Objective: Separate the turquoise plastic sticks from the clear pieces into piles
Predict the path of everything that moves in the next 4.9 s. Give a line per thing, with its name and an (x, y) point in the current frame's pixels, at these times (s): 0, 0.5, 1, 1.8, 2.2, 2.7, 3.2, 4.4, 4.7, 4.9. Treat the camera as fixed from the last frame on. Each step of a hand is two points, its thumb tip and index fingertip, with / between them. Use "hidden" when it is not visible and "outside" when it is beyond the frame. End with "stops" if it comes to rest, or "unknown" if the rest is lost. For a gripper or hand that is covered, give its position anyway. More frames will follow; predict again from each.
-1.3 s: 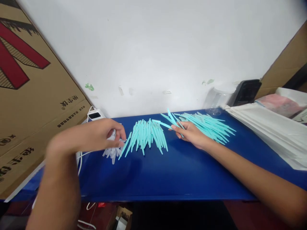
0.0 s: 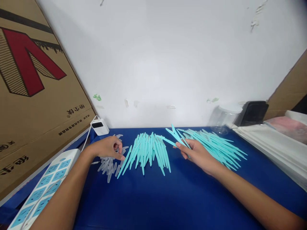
bunch of turquoise plastic sticks: (177, 139) (176, 139) (176, 140) (171, 144) (171, 144) (172, 145) (172, 144) (169, 153) stops
clear plastic cap: hidden (123, 159) (141, 135) (149, 139) (151, 141) (155, 145) (155, 147) hidden hidden hidden
left hand: (125, 159)/(119, 155) (123, 164)/(120, 160) (141, 137)/(140, 136) (144, 142)/(149, 139) (146, 144)/(151, 141) (149, 151)/(156, 147) (128, 142)/(123, 143) (149, 141)/(148, 140) (150, 142)/(148, 141) (149, 142)/(147, 143)
right hand: (175, 143)/(186, 156) (176, 144)/(185, 157) (176, 142)/(177, 151) (174, 145)/(172, 155) (174, 145)/(172, 156) (172, 148)/(172, 159) (175, 144)/(177, 157) (172, 153)/(172, 163) stops

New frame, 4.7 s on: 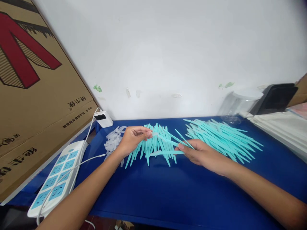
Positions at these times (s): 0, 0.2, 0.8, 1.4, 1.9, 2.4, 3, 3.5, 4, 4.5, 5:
bunch of turquoise plastic sticks: (174, 145) (174, 145) (175, 143) (175, 145) (175, 144) (174, 146) (177, 141) (177, 142) (173, 150) (172, 155) (172, 156)
clear plastic cap: (154, 134) (154, 135) (155, 134) (157, 136) (156, 134) (160, 139) hidden hidden hidden hidden hidden
clear plastic cap: hidden hidden hidden hidden hidden hidden hidden (131, 145) (146, 129) (156, 136) (158, 138)
left hand: (153, 133)/(152, 132) (152, 133)/(151, 134) (153, 136)/(151, 133) (155, 139)/(153, 135) (153, 136)/(151, 131) (156, 139)/(155, 136) (135, 133)/(130, 133) (131, 150)/(126, 148) (148, 131)/(149, 121) (155, 136)/(155, 132) (156, 136)/(155, 133)
right hand: (178, 144)/(176, 154) (178, 144)/(176, 154) (179, 143)/(178, 153) (179, 144)/(184, 154) (179, 146)/(178, 156) (177, 147)/(179, 159) (179, 141)/(179, 150) (179, 142)/(181, 152) (179, 148)/(186, 158) (176, 153)/(178, 164) (177, 154)/(180, 165)

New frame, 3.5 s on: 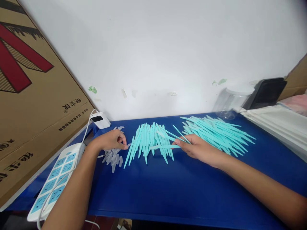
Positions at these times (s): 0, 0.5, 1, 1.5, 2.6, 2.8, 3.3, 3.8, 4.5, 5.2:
bunch of turquoise plastic sticks: (173, 140) (168, 148) (168, 153) (168, 153) (169, 151) (169, 150) (169, 153) (169, 151) (172, 135) (169, 143)
clear plastic cap: (128, 146) (142, 129) (152, 135) (154, 137) hidden hidden hidden hidden hidden hidden
clear plastic cap: hidden hidden hidden hidden hidden hidden (128, 137) (152, 135) (153, 137) (160, 148)
left hand: (128, 150)/(124, 149) (144, 130)/(145, 121) (151, 135)/(151, 132) (151, 136)/(151, 133) (123, 147)/(122, 141) (120, 147)/(116, 142) (129, 142)/(126, 142) (151, 137)/(152, 138) (151, 137)/(147, 151) (161, 149)/(155, 163)
right hand: (174, 140)/(177, 149) (174, 145)/(182, 155) (172, 151)/(174, 162) (172, 151)/(176, 162) (173, 150)/(182, 158) (175, 150)/(184, 156) (174, 149)/(186, 155) (172, 149)/(184, 158) (194, 139)/(184, 138) (192, 144)/(182, 146)

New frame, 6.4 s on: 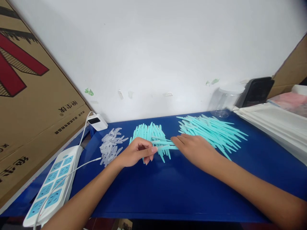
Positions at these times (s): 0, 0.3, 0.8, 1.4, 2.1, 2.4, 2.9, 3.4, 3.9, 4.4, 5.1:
bunch of turquoise plastic sticks: (166, 145) (165, 147) (165, 146) (162, 142) (169, 172) (171, 172) (190, 125) hidden hidden hidden hidden
bunch of turquoise plastic sticks: hidden hidden hidden hidden hidden hidden hidden hidden (163, 141) (166, 138) (170, 134)
clear plastic cap: (159, 148) (163, 153) (167, 154) hidden hidden hidden hidden hidden hidden hidden hidden
left hand: (158, 150)/(151, 161) (162, 154)/(155, 166) (166, 155)/(161, 166) (141, 141)/(141, 124) (168, 176)/(179, 152) (166, 169)/(180, 154) (145, 136)/(146, 128) (123, 118)/(124, 121) (117, 152)/(117, 147) (116, 157)/(116, 150) (119, 155)/(117, 153)
right hand: (188, 144)/(179, 147) (185, 147)/(177, 151) (184, 147)/(176, 149) (167, 143)/(171, 156) (161, 178)/(163, 187) (167, 176)/(166, 186) (182, 127)/(186, 126) (199, 118)/(204, 119) (173, 133)/(178, 136) (166, 143)/(172, 140) (176, 141)/(179, 142)

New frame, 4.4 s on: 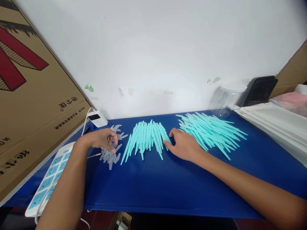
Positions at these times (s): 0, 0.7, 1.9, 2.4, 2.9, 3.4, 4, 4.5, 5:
bunch of turquoise plastic sticks: (165, 135) (169, 131) (163, 131) (162, 134) (161, 135) (161, 134) (166, 125) (167, 125) (165, 127)
clear plastic cap: hidden (120, 148) (143, 128) (144, 129) (147, 134) (149, 135) hidden hidden hidden
clear plastic cap: hidden hidden hidden hidden hidden hidden hidden (125, 150) (136, 126)
left hand: (115, 153)/(115, 146) (118, 151)/(116, 149) (141, 129)/(142, 129) (142, 128)/(142, 130) (147, 133)/(145, 136) (148, 131)/(147, 136) (120, 160)/(120, 153) (124, 153)/(121, 152) (136, 128)/(135, 128)
right hand: (164, 140)/(171, 137) (175, 138)/(177, 140) (169, 133)/(180, 140) (168, 137)/(179, 142) (167, 136)/(177, 143) (167, 134)/(178, 141) (172, 127)/(181, 136) (172, 127)/(181, 136) (170, 129)/(176, 139)

